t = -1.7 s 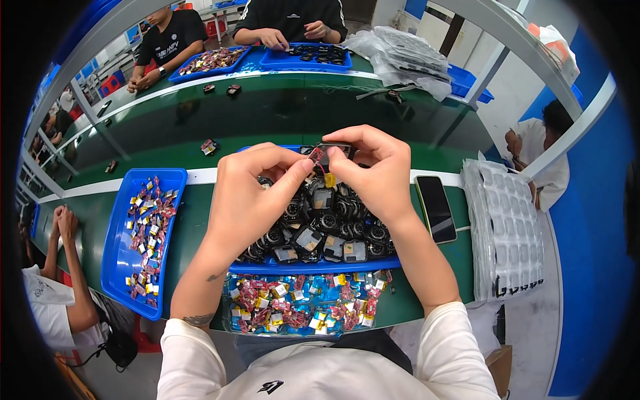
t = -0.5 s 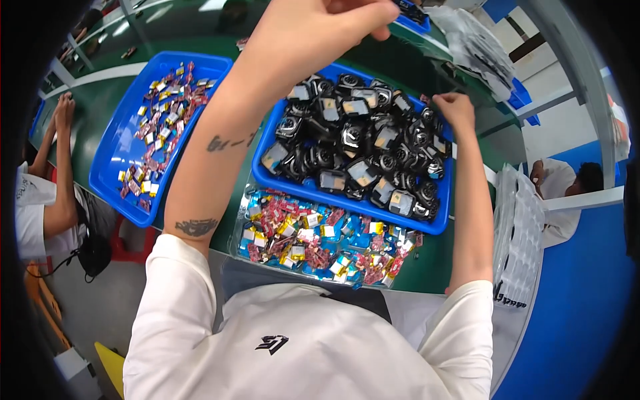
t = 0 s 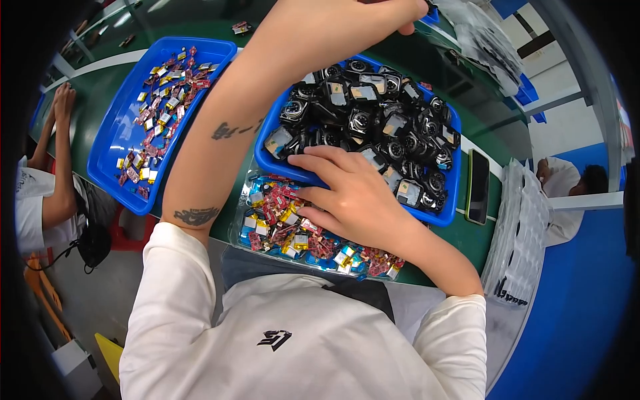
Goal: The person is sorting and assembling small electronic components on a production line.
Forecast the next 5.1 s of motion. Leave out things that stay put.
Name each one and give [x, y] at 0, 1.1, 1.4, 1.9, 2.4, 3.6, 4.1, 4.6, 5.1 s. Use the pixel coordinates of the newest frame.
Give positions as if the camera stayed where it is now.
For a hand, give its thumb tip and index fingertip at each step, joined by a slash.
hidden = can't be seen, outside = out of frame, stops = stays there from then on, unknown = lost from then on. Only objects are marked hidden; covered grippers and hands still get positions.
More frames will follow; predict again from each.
red circuit board with battery: hidden hidden hidden [423, 115] [419, 105] [432, 103] [442, 110] [407, 63] [415, 78]
left hand: [427, 10]/[421, 16] [430, 61]/[415, 59] [430, 66]/[415, 63] [436, 92]/[421, 99] [407, 93]/[406, 83] [437, 113]/[431, 110] [454, 130]/[448, 128] [442, 82]/[429, 85] [443, 100]/[434, 97]
right hand: [310, 212]/[317, 199] [322, 211]/[319, 204] [323, 223]/[320, 212] [431, 132]/[439, 116] [437, 120]/[441, 110] [453, 125]/[457, 112] [464, 125]/[473, 119] [416, 120]/[404, 97] [396, 135]/[395, 114]

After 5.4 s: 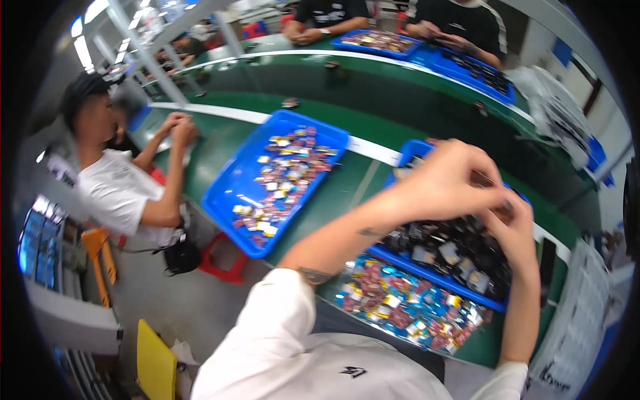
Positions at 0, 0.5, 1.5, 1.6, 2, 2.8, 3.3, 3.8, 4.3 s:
red circuit board with battery: [486, 183] [515, 195] [521, 202] [522, 201] [545, 207] [560, 221] [504, 163] [481, 171] [481, 171]
black plastic casing: hidden [544, 214] [545, 211] [546, 211] [562, 216] [562, 215] [507, 161] [483, 171] [483, 171]
left hand: [497, 197]/[493, 193] [485, 186]/[481, 186] [489, 187]/[484, 185] [489, 186]/[484, 184] [491, 196]/[490, 184] [497, 198]/[485, 182] [485, 133]/[477, 137] [496, 137]/[491, 148] [508, 186]/[501, 183]
right hand: [481, 209]/[480, 195] [495, 201]/[493, 175] [492, 197]/[496, 186] [493, 197]/[496, 187] [512, 192]/[512, 189] [507, 199]/[509, 191] [499, 149]/[498, 147] [493, 157]/[494, 151] [443, 234]/[448, 228]

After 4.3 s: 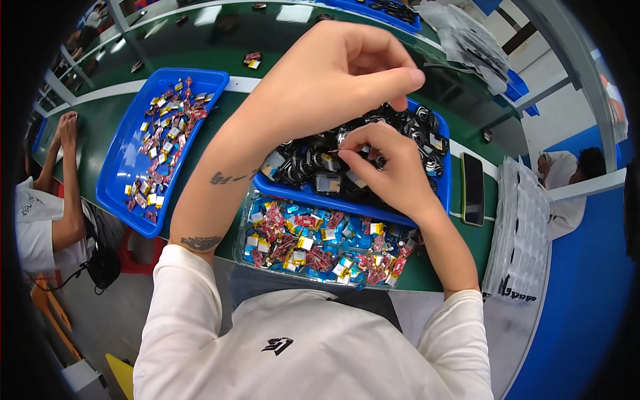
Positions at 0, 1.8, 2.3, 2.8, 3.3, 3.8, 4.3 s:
red circuit board with battery: hidden [403, 111] [395, 108] [398, 118] [408, 121] [404, 101] [392, 94]
left hand: [423, 81]/[412, 83] [403, 118]/[406, 107] [404, 120]/[402, 110] [418, 137]/[412, 134] [426, 134]/[428, 129] [431, 115]/[424, 115] [421, 112]/[416, 108]
right hand: [348, 156]/[353, 149] [432, 122]/[432, 108] [435, 126]/[439, 113] [437, 137]/[444, 120] [452, 139]/[444, 144] [396, 136]/[404, 115] [361, 183]/[366, 162]

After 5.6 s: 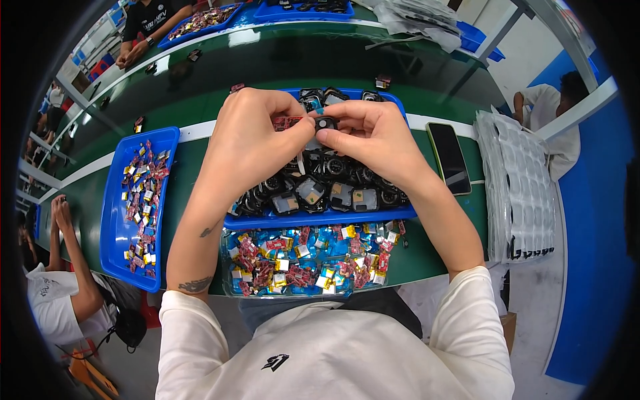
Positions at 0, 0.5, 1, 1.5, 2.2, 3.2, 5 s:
red circuit board with battery: [287, 124] [289, 122] [324, 104] [343, 102] [387, 65] [418, 87] [418, 87]
black plastic casing: [326, 124] [329, 118] [340, 108] [348, 98] [390, 62] [421, 88] [421, 88]
left hand: [303, 121]/[295, 128] [308, 117]/[297, 126] [314, 109]/[305, 109] [330, 112]/[325, 108] [294, 73]/[291, 71] [278, 69]/[283, 62] [317, 138]/[323, 129]
right hand: [322, 135]/[319, 116] [323, 125]/[316, 113] [344, 102]/[339, 94] [349, 105]/[351, 95] [399, 63]/[397, 59] [429, 131]/[420, 119] [346, 124]/[346, 111]

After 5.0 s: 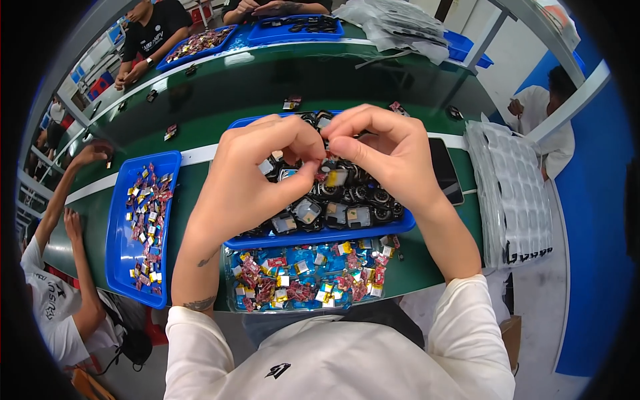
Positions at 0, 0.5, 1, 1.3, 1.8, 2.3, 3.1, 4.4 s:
red circuit board with battery: [321, 168] [321, 161] [292, 149] [288, 146] [295, 153] [270, 144] [281, 143] [303, 147]
black plastic casing: hidden hidden hidden hidden hidden hidden [338, 147] [323, 122]
left hand: [307, 163]/[312, 154] [306, 157]/[304, 146] [316, 151]/[315, 148] [314, 148]/[311, 148] [325, 159]/[321, 160] [310, 144]/[307, 142] [313, 144]/[310, 141] [319, 145]/[317, 135]
right hand: [334, 148]/[333, 137] [346, 140]/[346, 134] [349, 150]/[341, 150] [341, 143]/[333, 142] [343, 140]/[339, 147] [337, 148]/[338, 140] [330, 138]/[320, 121] [337, 138]/[329, 127]

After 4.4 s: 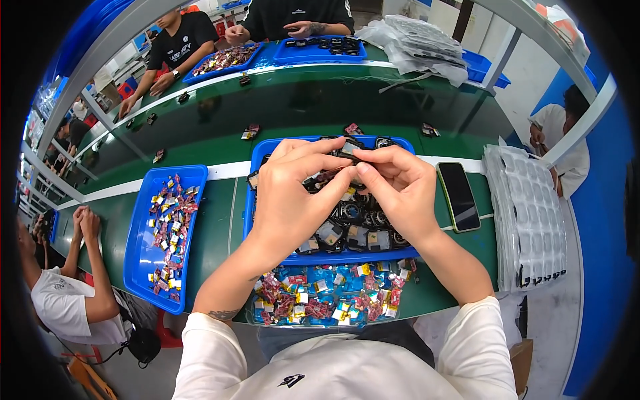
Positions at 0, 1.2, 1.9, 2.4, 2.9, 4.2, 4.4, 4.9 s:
red circuit board with battery: [330, 174] [360, 169] [351, 170] hidden hidden [447, 146] stops
black plastic casing: [349, 151] [370, 163] [355, 166] hidden hidden [450, 148] stops
red circuit board with battery: hidden hidden hidden hidden hidden [352, 240] [367, 235] [361, 211]
left hand: [344, 173]/[343, 163] [346, 168]/[337, 162] [315, 157]/[315, 140] [309, 142]/[312, 127] [318, 142]/[316, 126] [350, 232]/[342, 221] [357, 231]/[355, 223] [364, 213]/[366, 202]
right hand: [361, 167]/[354, 156] [362, 169]/[374, 161] [364, 178]/[356, 168] [469, 123]/[480, 128] [469, 124]/[471, 125] [369, 240]/[366, 230] [376, 237]/[376, 225] [366, 244]/[389, 221]

